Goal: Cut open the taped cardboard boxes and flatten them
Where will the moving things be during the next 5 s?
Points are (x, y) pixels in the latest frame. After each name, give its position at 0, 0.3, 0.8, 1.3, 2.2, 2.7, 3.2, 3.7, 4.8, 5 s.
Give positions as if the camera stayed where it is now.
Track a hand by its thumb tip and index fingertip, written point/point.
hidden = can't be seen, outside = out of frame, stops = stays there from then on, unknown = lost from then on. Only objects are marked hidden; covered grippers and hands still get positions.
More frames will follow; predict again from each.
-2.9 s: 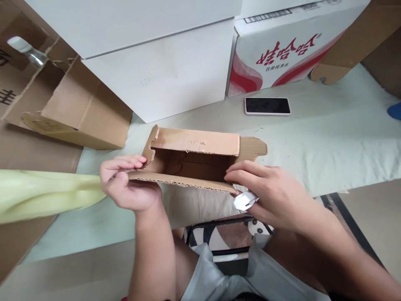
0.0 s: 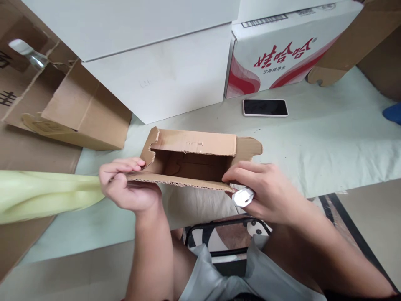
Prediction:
small brown cardboard box: (189, 162) (189, 162) (189, 162) (189, 163) (189, 162) (188, 159) (188, 161) (190, 169) (188, 169) (188, 172)
white utility knife: (242, 196) (243, 196) (242, 196) (242, 197) (243, 199) (246, 192) (263, 165) (271, 183) (257, 158) (260, 160)
left hand: (125, 178)/(128, 178) (125, 178)/(129, 178) (122, 178)/(129, 177) (124, 178)/(128, 178) (123, 178)/(128, 180) (124, 177)/(130, 179) (119, 180)/(139, 172) (74, 186)/(142, 174) (79, 176)/(142, 174) (76, 177)/(140, 175)
right hand: (237, 188)/(226, 187) (237, 188)/(225, 186) (239, 188)/(226, 187) (240, 188)/(226, 186) (229, 188)/(226, 187) (228, 185)/(227, 184) (242, 161)/(241, 148) (245, 180)/(238, 163) (240, 159)/(231, 158) (251, 162)/(236, 170)

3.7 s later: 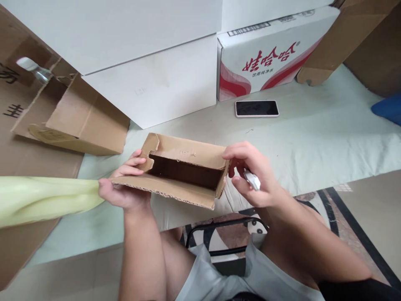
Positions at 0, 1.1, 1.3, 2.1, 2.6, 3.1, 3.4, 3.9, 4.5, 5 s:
white utility knife: (252, 180) (243, 157) (245, 159) (250, 159) (241, 160) stops
left hand: (77, 188)/(139, 176) (81, 179)/(139, 176) (78, 180)/(137, 177) (80, 179)/(134, 178) (83, 179)/(138, 177) (82, 179)/(138, 176) (84, 176)/(139, 176) (93, 172)/(139, 175) (90, 175)/(139, 176) (89, 176)/(138, 175)
right hand: (230, 177)/(222, 162) (227, 159)/(221, 159) (235, 161)/(225, 169) (241, 166)/(225, 168) (220, 167)/(223, 165) stops

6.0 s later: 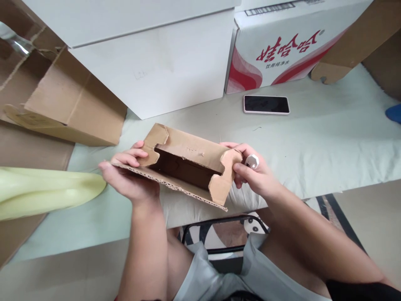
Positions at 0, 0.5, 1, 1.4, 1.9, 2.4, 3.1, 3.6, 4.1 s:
small brown cardboard box: (185, 165) (184, 165) (183, 166) (183, 165) (185, 163) (188, 163) (174, 159) (169, 131) (181, 125)
white utility knife: (251, 162) (250, 162) (250, 162) (247, 160) (245, 161) (249, 160) (245, 157) (242, 165) (236, 167)
left hand: (88, 164)/(135, 170) (86, 165)/(134, 170) (95, 163)/(134, 173) (101, 161)/(135, 172) (131, 155)/(135, 151) (143, 157)/(146, 150) unknown
right hand: (230, 166)/(230, 160) (230, 165)/(228, 160) (229, 165)/(229, 159) (223, 167)/(224, 151) (223, 168)/(224, 152) (236, 147)/(230, 148) (230, 164)/(225, 147) (223, 171)/(213, 148) (223, 173)/(208, 152)

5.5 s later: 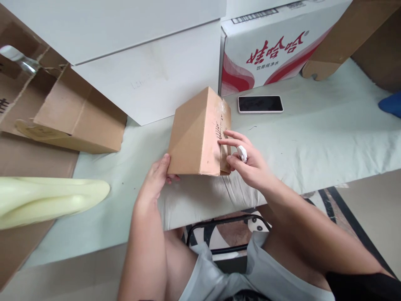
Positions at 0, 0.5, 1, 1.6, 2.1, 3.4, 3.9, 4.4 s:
small brown cardboard box: (200, 135) (197, 133) (198, 140) (195, 142) (184, 153) stops
white utility knife: (241, 154) (239, 150) (238, 150) (234, 153) (227, 158) (221, 158) stops
left hand: (168, 151)/(175, 163) (172, 159)/(176, 158) (188, 170)/(188, 169) (174, 159)/(167, 139) (158, 165)/(154, 141) unknown
right hand: (226, 157)/(216, 146) (226, 154)/(218, 134) (224, 154)/(217, 141) (216, 161)/(213, 143) (214, 166)/(206, 150) (212, 164)/(207, 156) stops

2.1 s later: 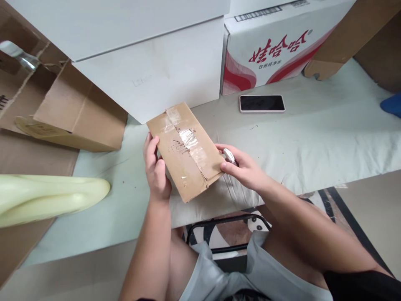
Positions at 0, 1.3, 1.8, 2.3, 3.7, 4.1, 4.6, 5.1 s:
white utility knife: (229, 157) (223, 156) stops
right hand: (216, 165)/(207, 149) (214, 163)/(209, 155) (213, 163)/(210, 156) (214, 163)/(210, 156) (214, 164)/(211, 157) stops

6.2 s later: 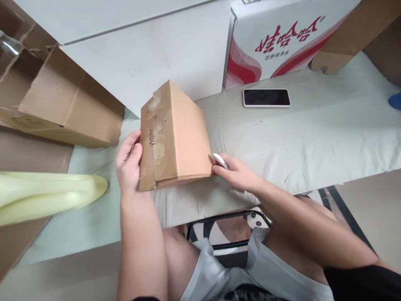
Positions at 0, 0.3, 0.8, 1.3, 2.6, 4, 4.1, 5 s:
small brown cardboard box: (174, 138) (187, 138) (184, 135) (187, 133) (187, 130) (188, 130) stops
white utility knife: (221, 161) (227, 158) (232, 157) (239, 153) (233, 156) (231, 157) stops
left hand: (135, 143)/(136, 135) (155, 142)/(155, 141) (138, 142)/(155, 139) unknown
right hand: (212, 168)/(217, 170) (217, 160)/(226, 161) (217, 174)/(215, 143) (217, 163)/(223, 142) (217, 164)/(221, 156) (216, 167)/(220, 159) stops

